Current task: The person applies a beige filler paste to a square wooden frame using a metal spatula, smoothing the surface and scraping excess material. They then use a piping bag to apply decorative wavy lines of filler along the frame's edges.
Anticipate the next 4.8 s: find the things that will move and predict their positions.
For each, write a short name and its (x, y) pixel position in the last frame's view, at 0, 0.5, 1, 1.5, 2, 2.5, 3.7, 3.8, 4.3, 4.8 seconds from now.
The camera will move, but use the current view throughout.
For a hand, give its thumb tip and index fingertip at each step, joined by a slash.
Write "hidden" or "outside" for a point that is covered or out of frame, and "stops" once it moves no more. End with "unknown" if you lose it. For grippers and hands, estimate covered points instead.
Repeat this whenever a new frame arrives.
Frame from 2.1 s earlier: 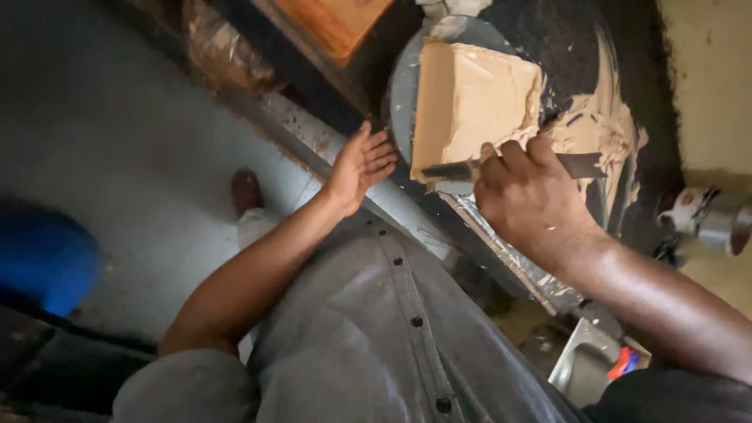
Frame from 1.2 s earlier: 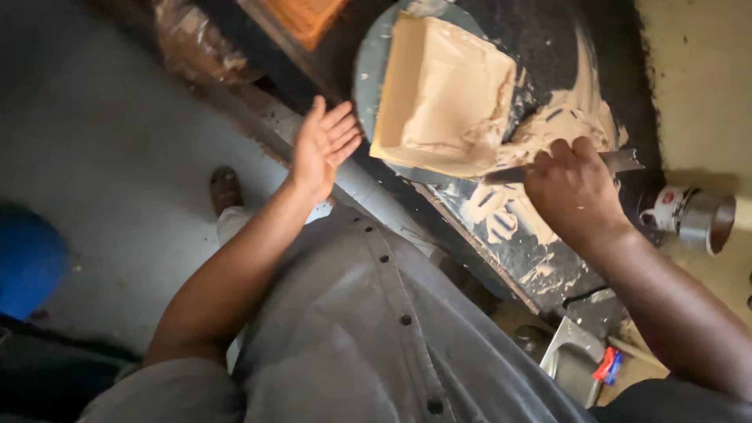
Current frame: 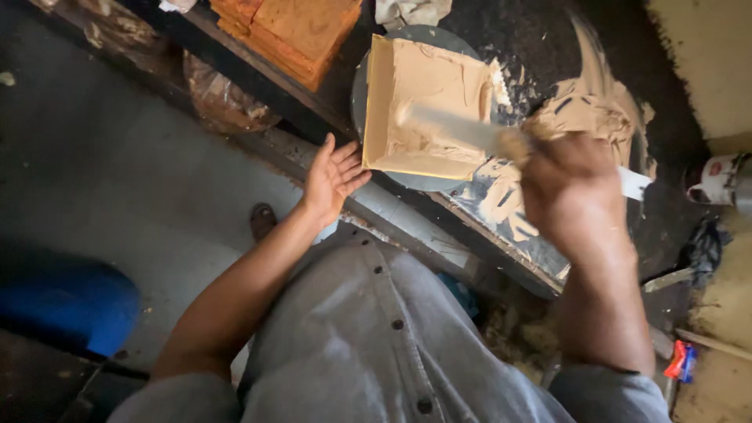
square frosted cake on gold board: (430, 108) (372, 113) (392, 112) (383, 106) (369, 102) (389, 120) (360, 110) (360, 104) (366, 104) (366, 104)
round grey turntable: (423, 108) (376, 109) (392, 107) (383, 101) (369, 100) (388, 115) (357, 110) stops
long metal spatula: (505, 143) (556, 246) (489, 224) (488, 238) (529, 189) (518, 202) stops
triangular serrated icing scraper: (498, 85) (498, 85) (498, 85) (498, 85) (498, 85) (498, 85) (458, 63) (462, 53) (482, 188) (490, 132)
left hand: (326, 141)/(355, 146) (326, 181)/(333, 178) (353, 182)/(359, 182) (348, 179)/(349, 180) (339, 175)/(325, 161) (306, 122)/(309, 107) (287, 121)/(290, 119) (292, 130)/(287, 119) (335, 147)/(288, 86) (349, 157)/(304, 78)
right hand: (529, 165)/(519, 152) (555, 257)/(560, 255) (513, 259)/(511, 240) (502, 256)/(489, 262) (499, 194)/(537, 185) (491, 136)/(482, 131) (459, 71)/(491, 47) (462, 63)/(479, 54) (481, 209)/(485, 192) (483, 158)/(485, 149)

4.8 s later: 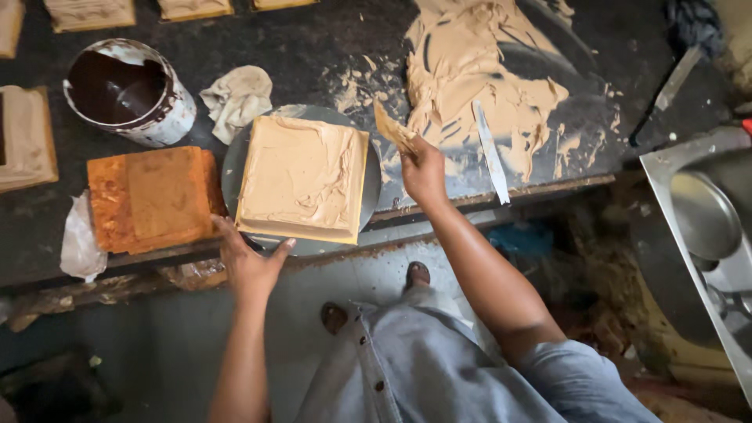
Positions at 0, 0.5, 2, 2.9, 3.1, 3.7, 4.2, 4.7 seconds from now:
square frosted cake on gold board: (303, 176) (300, 181) (288, 175) (287, 169) stops
triangular serrated icing scraper: (392, 128) (368, 168) (355, 162) hidden hidden (388, 123) (403, 129) (385, 142)
left hand: (294, 241)/(212, 216) (288, 243)/(229, 214) (300, 243)/(205, 216) (237, 272)/(192, 276) (223, 291)/(210, 280) (285, 246)/(201, 243) (310, 245)/(234, 221) (313, 248)/(235, 229)
right hand: (404, 153)/(400, 145) (383, 191)/(382, 191) (364, 193)/(365, 194) unknown

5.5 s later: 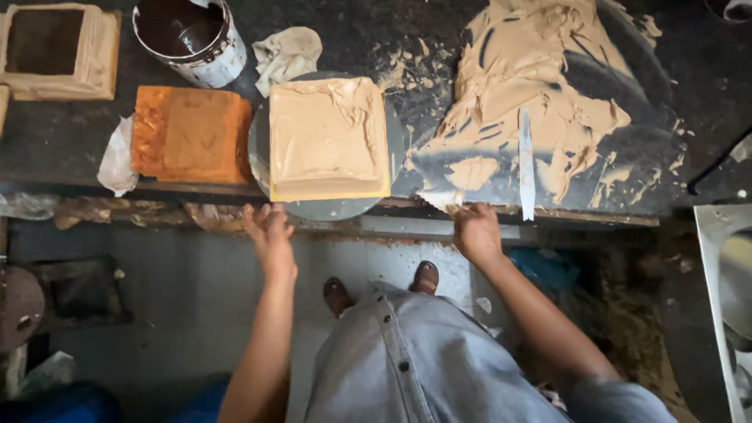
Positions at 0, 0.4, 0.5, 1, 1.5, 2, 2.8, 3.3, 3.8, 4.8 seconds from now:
square frosted cake on gold board: (328, 137) (318, 139) (314, 140) (317, 140) (317, 139) (323, 143) (310, 150) (315, 140) (322, 150) (322, 149)
round grey turntable: (327, 146) (317, 148) (315, 149) (318, 146) (317, 146) (326, 150) (314, 154) (319, 144) (325, 153) (325, 151)
triangular serrated icing scraper: (443, 201) (412, 136) (405, 130) (368, 169) (429, 150) (428, 163) (337, 223) (434, 185) (409, 118) (437, 206)
left hand: (279, 205)/(248, 199) (279, 211)/(263, 195) (284, 213)/(266, 197) (298, 217)/(279, 202) (315, 227)/(297, 216) (274, 209)/(273, 201) (303, 228)/(300, 229) (297, 216)/(275, 201) (297, 220)/(268, 198) (286, 225)/(281, 216)
right hand: (458, 209)/(456, 205) (430, 166)/(428, 172) (421, 158)/(418, 165) (382, 194)/(382, 196) (449, 192)/(448, 190) (449, 194)/(450, 200) (364, 241)/(361, 239) (450, 210)/(448, 202) (427, 152)/(424, 156) (453, 229)/(449, 224)

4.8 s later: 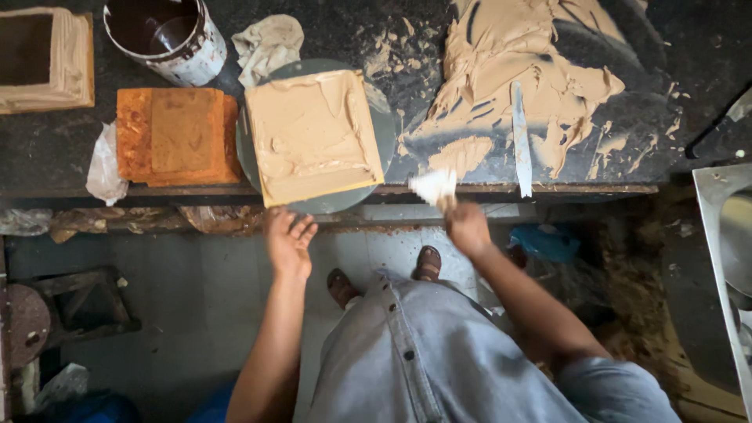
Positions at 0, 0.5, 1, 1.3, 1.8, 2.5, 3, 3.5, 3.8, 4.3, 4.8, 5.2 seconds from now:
square frosted cake on gold board: (313, 135) (312, 137) (304, 138) (304, 138) (331, 135) (311, 140) (311, 140) (311, 140) (311, 134) (309, 139) (303, 137) (303, 137)
round grey turntable: (316, 137) (314, 138) (306, 139) (306, 139) (335, 137) (315, 142) (315, 142) (315, 142) (314, 134) (312, 139) (304, 138) (304, 138)
triangular serrated icing scraper: (435, 187) (411, 122) (376, 153) (369, 207) (433, 202) (398, 28) stops
left hand: (282, 216)/(277, 207) (291, 213)/(286, 208) (306, 218)/(301, 219) (306, 218)/(299, 217) (300, 212)/(278, 195) (293, 207)/(253, 188) (291, 203)/(253, 186) (289, 198)/(251, 184) (286, 210)/(252, 195) (284, 199)/(206, 158) (304, 199)/(215, 174) (303, 197)/(216, 180)
right hand: (453, 210)/(448, 205) (433, 154)/(428, 150) (386, 176)/(382, 165) (405, 219)/(399, 211) (451, 222)/(444, 209) (383, 89)/(390, 88) (382, 102)/(382, 101) (379, 190)/(380, 186) (457, 136)/(472, 117) (408, 134)/(416, 130) (391, 119)/(395, 121) (361, 194)/(356, 189)

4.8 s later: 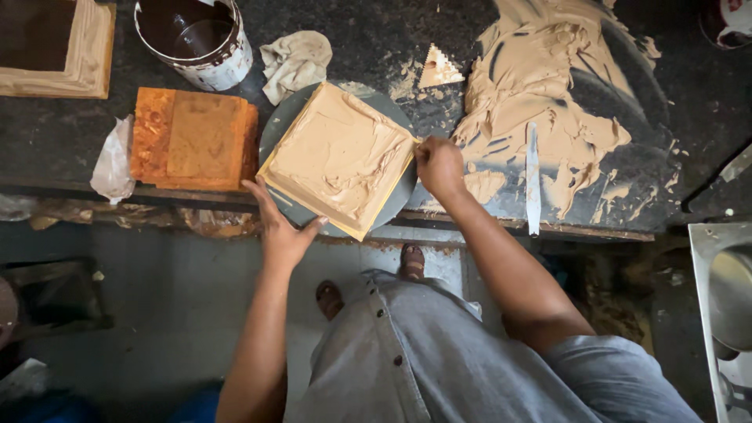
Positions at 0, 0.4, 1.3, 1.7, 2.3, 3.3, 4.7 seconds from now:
square frosted cake on gold board: (337, 159) (337, 159) (334, 146) (331, 141) (331, 141) (323, 142) (225, 179)
round grey turntable: (337, 159) (337, 159) (334, 148) (330, 144) (330, 144) (324, 147) (237, 182)
long metal spatula: (532, 179) (532, 179) (532, 179) (532, 179) (532, 179) (532, 179) (535, 149)
left hand: (325, 217)/(242, 181) (324, 215)/(241, 187) (307, 212)/(239, 155) (323, 209)/(244, 167) (342, 208)/(265, 176) (315, 221)/(246, 171) (356, 221)/(355, 202)
right hand: (418, 149)/(422, 152) (381, 218)/(377, 213) (423, 153)/(432, 154) (414, 132)/(423, 133) (394, 191)/(390, 187) (410, 143)/(421, 145) (507, 176)/(534, 168)

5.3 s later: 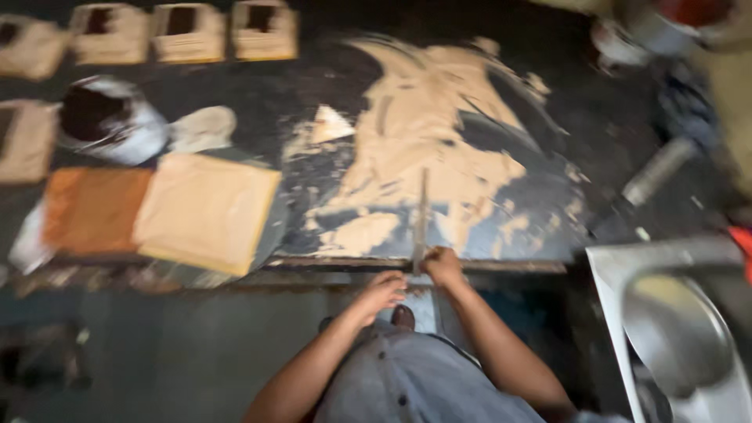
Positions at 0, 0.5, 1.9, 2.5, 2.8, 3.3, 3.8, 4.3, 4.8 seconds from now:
long metal spatula: (421, 221) (393, 215) (337, 246) (352, 245) (360, 241) (328, 231) (349, 238) (359, 232) (318, 241)
left hand: (403, 280)/(404, 277) (388, 263)/(394, 274) (327, 295)/(339, 311) (343, 289)/(353, 306) (350, 295)/(349, 301) (322, 294)/(321, 299) (344, 295)/(356, 306) (335, 305)/(338, 303) (188, 333)/(177, 326)
right hand: (419, 261)/(421, 255) (387, 255)/(385, 258) (376, 304)/(350, 253) (381, 312)/(363, 249) (369, 270)/(342, 227) (374, 256)/(333, 237) (372, 265)/(366, 261) (483, 150)/(495, 130) (335, 282)/(326, 262)

